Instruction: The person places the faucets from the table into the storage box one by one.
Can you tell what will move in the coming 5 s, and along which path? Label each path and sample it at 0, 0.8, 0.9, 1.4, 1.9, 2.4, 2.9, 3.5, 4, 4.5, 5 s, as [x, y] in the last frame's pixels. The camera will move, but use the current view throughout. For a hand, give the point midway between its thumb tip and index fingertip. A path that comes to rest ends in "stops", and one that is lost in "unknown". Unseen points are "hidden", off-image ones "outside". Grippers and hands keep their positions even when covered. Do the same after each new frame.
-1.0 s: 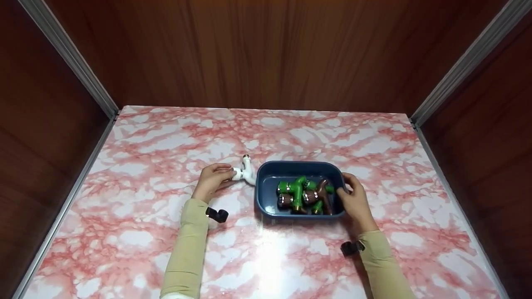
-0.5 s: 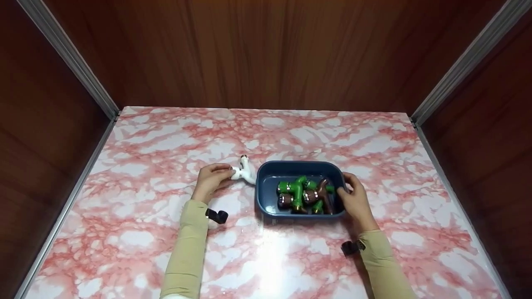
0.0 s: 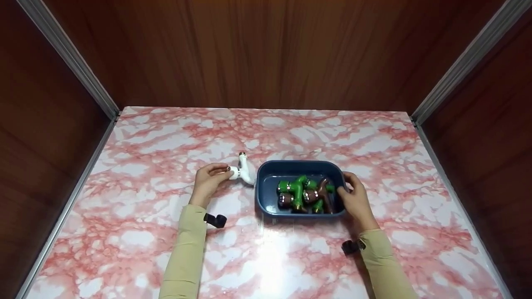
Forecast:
white plastic faucet: [243, 172] [241, 170] [240, 169] [243, 167] [249, 168] [257, 170] [268, 174] [283, 180] [291, 184] [298, 190] [301, 193]
left hand: [236, 167] [232, 165] [232, 164] [233, 162] [238, 163] [245, 165] [256, 168] [272, 172] [281, 176] [288, 182] [292, 185]

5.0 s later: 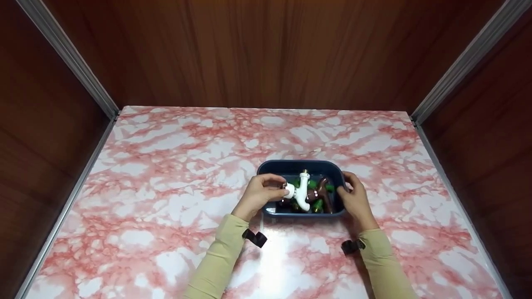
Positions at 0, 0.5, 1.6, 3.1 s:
left hand: [291, 184] [292, 186] [290, 188] [280, 186]

